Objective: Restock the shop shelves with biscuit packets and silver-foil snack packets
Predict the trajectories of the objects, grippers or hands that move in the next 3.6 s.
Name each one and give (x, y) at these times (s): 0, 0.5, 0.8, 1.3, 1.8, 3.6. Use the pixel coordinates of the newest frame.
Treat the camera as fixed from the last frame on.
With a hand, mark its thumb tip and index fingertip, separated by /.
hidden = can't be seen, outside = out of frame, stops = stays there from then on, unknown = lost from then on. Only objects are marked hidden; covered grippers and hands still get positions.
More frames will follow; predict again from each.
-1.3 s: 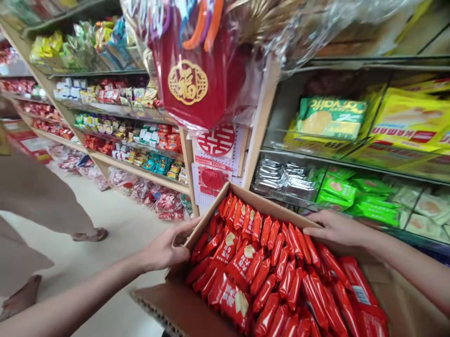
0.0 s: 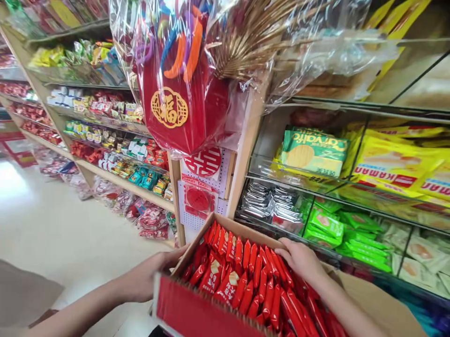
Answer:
cardboard box of red biscuit packets: (253, 290) (250, 260) (244, 253) (256, 261) stops
small stack of silver-foil snack packets: (286, 212) (286, 212) (286, 212) (277, 211) (271, 201) (239, 238)
left hand: (184, 289)/(205, 248) (192, 267)/(200, 231) (191, 252)/(201, 231) (254, 219)/(263, 206) (253, 219)/(260, 208) (242, 250)/(243, 230)
right hand: (279, 246)/(279, 248) (281, 242)/(277, 242) (281, 232)/(276, 232) (286, 227)/(282, 215) (276, 205)/(275, 195) (268, 190)/(272, 190)

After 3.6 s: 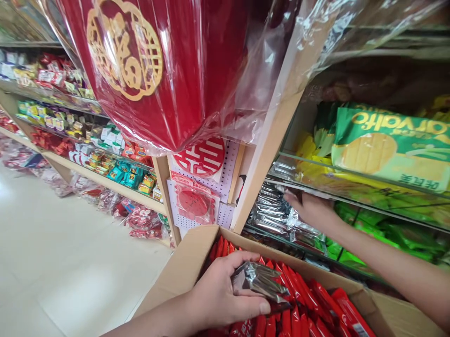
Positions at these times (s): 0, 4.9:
right hand: (286, 194)/(289, 193) (288, 185)/(287, 186)

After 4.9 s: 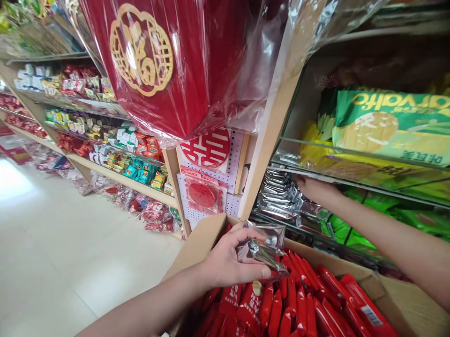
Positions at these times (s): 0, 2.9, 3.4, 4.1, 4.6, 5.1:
small stack of silver-foil snack packets: (263, 251) (257, 245) (256, 249) (255, 261) (257, 258) (255, 246)
left hand: (272, 279)/(264, 244) (265, 253)/(249, 218) (262, 256)/(247, 213) (262, 257)/(249, 219) (263, 256)/(254, 223) (260, 250)/(248, 214)

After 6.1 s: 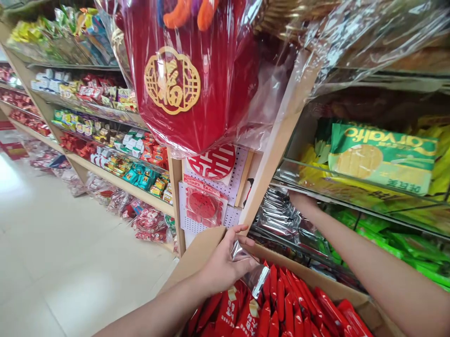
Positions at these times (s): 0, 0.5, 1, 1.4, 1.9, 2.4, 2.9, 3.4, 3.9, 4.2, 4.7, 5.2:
small stack of silver-foil snack packets: (250, 266) (252, 265) (251, 256) (255, 257) hidden hidden hidden hidden hidden hidden hidden hidden
silver-foil snack packet: hidden hidden hidden hidden hidden hidden hidden hidden hidden (296, 267) (276, 191) (272, 193)
left hand: (261, 262)/(248, 229) (262, 261)/(254, 234) (244, 252)/(243, 226) (257, 250)/(244, 222) (255, 257)/(250, 235) (263, 263)/(256, 247) (266, 268)/(257, 252) (264, 266)/(256, 252) (264, 263)/(258, 251) (279, 251)/(274, 242) (266, 242)/(259, 250) (263, 245)/(259, 249)

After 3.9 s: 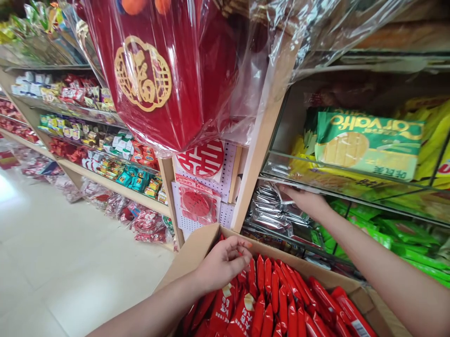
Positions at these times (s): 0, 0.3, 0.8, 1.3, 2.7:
silver-foil snack packet: hidden (285, 262) (269, 187) (264, 189) hidden
silver-foil snack packet: hidden (255, 248) (252, 247) (253, 248) (269, 190)
left hand: (255, 260)/(250, 248) (267, 247)/(265, 239) (255, 240)/(250, 247) (253, 242)/(250, 247) (247, 252)/(248, 230)

